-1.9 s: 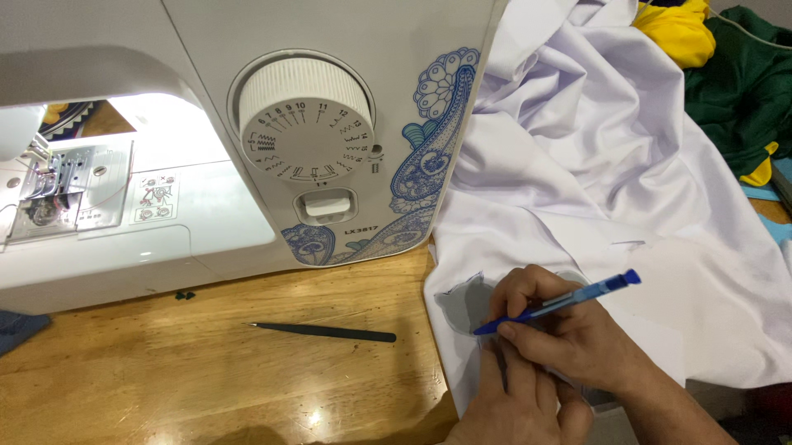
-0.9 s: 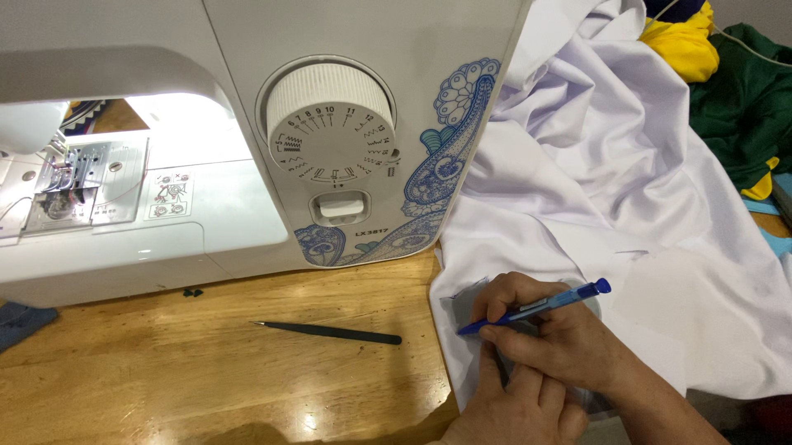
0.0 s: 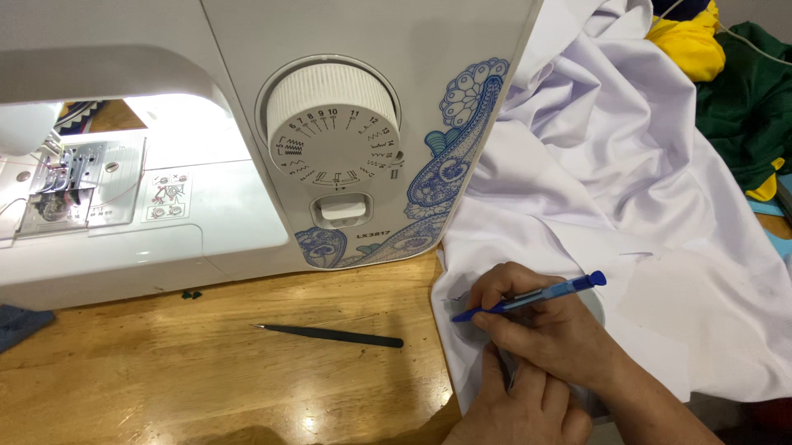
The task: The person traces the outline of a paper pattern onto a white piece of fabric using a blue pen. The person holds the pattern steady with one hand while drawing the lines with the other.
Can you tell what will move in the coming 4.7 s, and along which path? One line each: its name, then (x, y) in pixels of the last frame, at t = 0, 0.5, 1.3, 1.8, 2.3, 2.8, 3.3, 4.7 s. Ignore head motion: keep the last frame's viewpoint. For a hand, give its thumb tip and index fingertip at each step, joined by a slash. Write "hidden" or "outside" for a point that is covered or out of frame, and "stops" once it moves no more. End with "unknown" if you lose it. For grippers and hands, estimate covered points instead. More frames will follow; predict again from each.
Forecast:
blue pen: (530, 298) (528, 291) (513, 313) (541, 323) (511, 306) (539, 265) (522, 282) (520, 277)
grey paper pattern: (505, 346) (504, 347) (503, 344) (519, 341) (502, 332) (502, 332) (495, 335) (492, 334)
left hand: (564, 414)/(564, 399) (563, 417)/(560, 398) (563, 419)/(562, 402) (569, 411)/(559, 396) (551, 410)/(558, 401) (543, 410)/(544, 399) (543, 387)/(537, 402) (545, 393)/(540, 399)
right hand: (480, 317)/(486, 313) (478, 311)/(486, 305) (511, 327)/(477, 296) (530, 326)/(506, 318) (472, 311)/(473, 285) (483, 298)/(489, 283) (470, 309)/(488, 301) (467, 301)/(482, 293)

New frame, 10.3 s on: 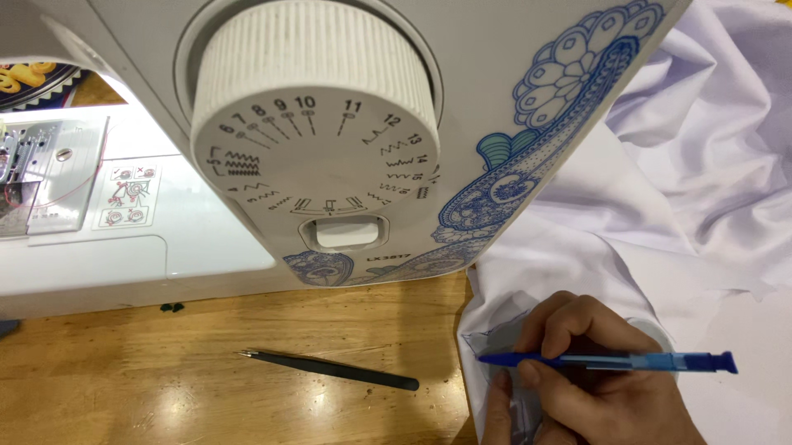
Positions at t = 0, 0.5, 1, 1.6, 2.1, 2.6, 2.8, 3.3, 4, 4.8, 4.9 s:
blue pen: (606, 361) (603, 365) (609, 359) (600, 359) (677, 365) (674, 383) (678, 380) (614, 408) (610, 417) (609, 422) (621, 424)
grey paper pattern: hidden hidden (520, 386) (520, 384) (535, 366) (552, 394) (553, 395) (592, 389) (590, 392) stops
right hand: (522, 364)/(560, 362) (519, 367)/(554, 369) (524, 367)/(556, 368) (517, 362)/(549, 366) (605, 355)/(615, 351) (603, 358)/(615, 355) (604, 360)/(620, 356) (535, 385)/(571, 395) (531, 390)/(568, 401) (531, 393)/(567, 408) (538, 396)/(576, 411)

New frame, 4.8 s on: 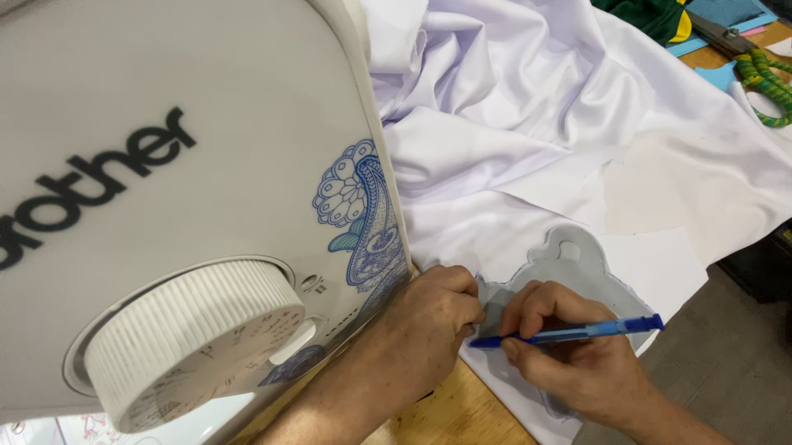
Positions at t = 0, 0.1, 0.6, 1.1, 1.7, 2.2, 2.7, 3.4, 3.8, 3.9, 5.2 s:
blue pen: (566, 334) (573, 330) (576, 329) (579, 333) (604, 302) (612, 285) (643, 261) (678, 283) (681, 282) (681, 282) (560, 237)
grey paper pattern: (553, 311) (553, 312) (554, 312) (554, 312) (530, 317) (534, 316) (535, 310) (531, 297) (533, 296) (532, 296) (527, 303)
left hand: (466, 318)/(464, 344) (465, 317)/(466, 343) (465, 321)/(465, 343) (465, 318)/(468, 343) (414, 335)/(471, 314) (461, 408)/(461, 409) (519, 364)/(512, 360) (490, 323)/(468, 307) (479, 326)/(480, 302) (476, 325)/(476, 313) (483, 317)/(475, 291)
right hand: (507, 347)/(534, 343) (513, 345)/(540, 342) (514, 343)/(539, 341) (519, 346)/(544, 344) (541, 313)/(564, 309) (556, 292)/(572, 286) (594, 263)/(611, 255) (604, 285)/(624, 284) (608, 286)/(630, 282) (607, 286)/(629, 282) (508, 265)/(526, 252)

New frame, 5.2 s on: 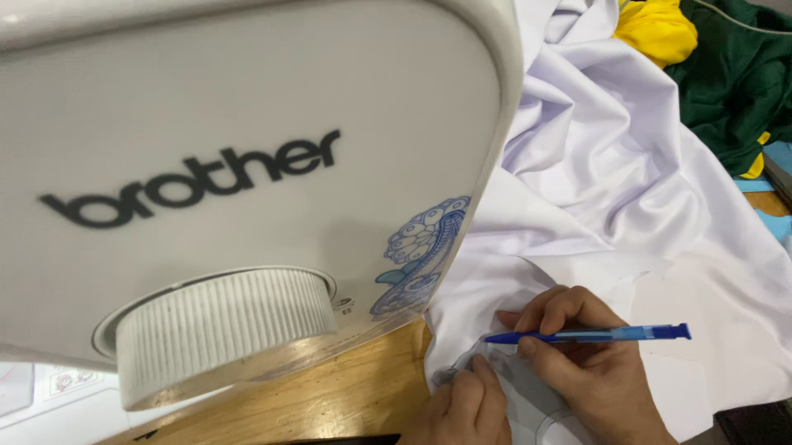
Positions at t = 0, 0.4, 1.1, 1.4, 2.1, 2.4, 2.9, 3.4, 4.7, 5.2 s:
blue pen: (587, 335) (594, 344) (562, 355) (555, 357) (556, 359) (553, 358) (558, 362) (556, 364) (564, 360) (556, 368)
grey paper pattern: (526, 386) (527, 391) (517, 401) stops
left hand: (482, 386)/(480, 356) (485, 370)/(480, 370) (485, 384)/(481, 379) (491, 392)/(492, 387) (484, 400)/(494, 401) (491, 400)/(492, 399) (491, 403)/(493, 402) (491, 407)/(496, 398) (493, 404)/(495, 402) (497, 409)/(495, 409)
right hand: (523, 342)/(547, 337) (524, 352)/(554, 346) (499, 366)/(520, 362) (496, 370)/(515, 364) (495, 371)/(517, 366) (491, 369)/(513, 366) (494, 368)/(516, 368) (492, 370)/(514, 371) (503, 360)/(526, 363) (495, 373)/(518, 376)

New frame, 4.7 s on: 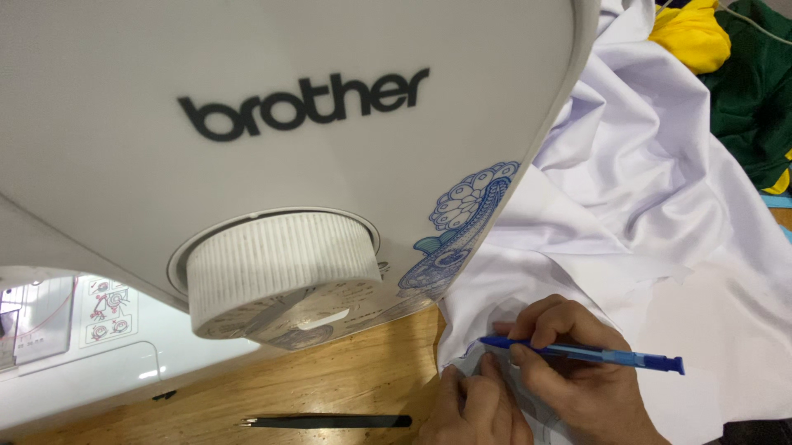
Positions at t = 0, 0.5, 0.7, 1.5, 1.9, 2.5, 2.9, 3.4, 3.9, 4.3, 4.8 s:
blue pen: (580, 352) (573, 358) (567, 358) (586, 348) (591, 346) (572, 359) (571, 356) (575, 352) (574, 346) (633, 315) (617, 322)
grey paper pattern: (526, 398) (527, 401) (527, 402) (528, 395) (528, 391) (526, 404) (524, 403) (527, 399) (524, 390) (532, 375) (540, 376)
left hand: (503, 394)/(505, 392) (506, 400)/(504, 400) (505, 404)/(506, 400) (511, 399)/(505, 398) (515, 399)/(504, 400) (503, 407)/(505, 389) (501, 410)/(504, 387) (499, 398)/(499, 375) (502, 400)/(504, 396) (505, 399)/(501, 394) (520, 402)/(516, 410)
right hand: (518, 349)/(541, 353) (510, 359)/(533, 363) (507, 360)/(527, 363) (524, 347)/(545, 349) (525, 344)/(548, 347) (508, 364)/(531, 366) (506, 359)/(529, 359) (512, 361)/(536, 356) (512, 353)/(537, 351) (566, 303)/(592, 306) (550, 317)/(576, 318)

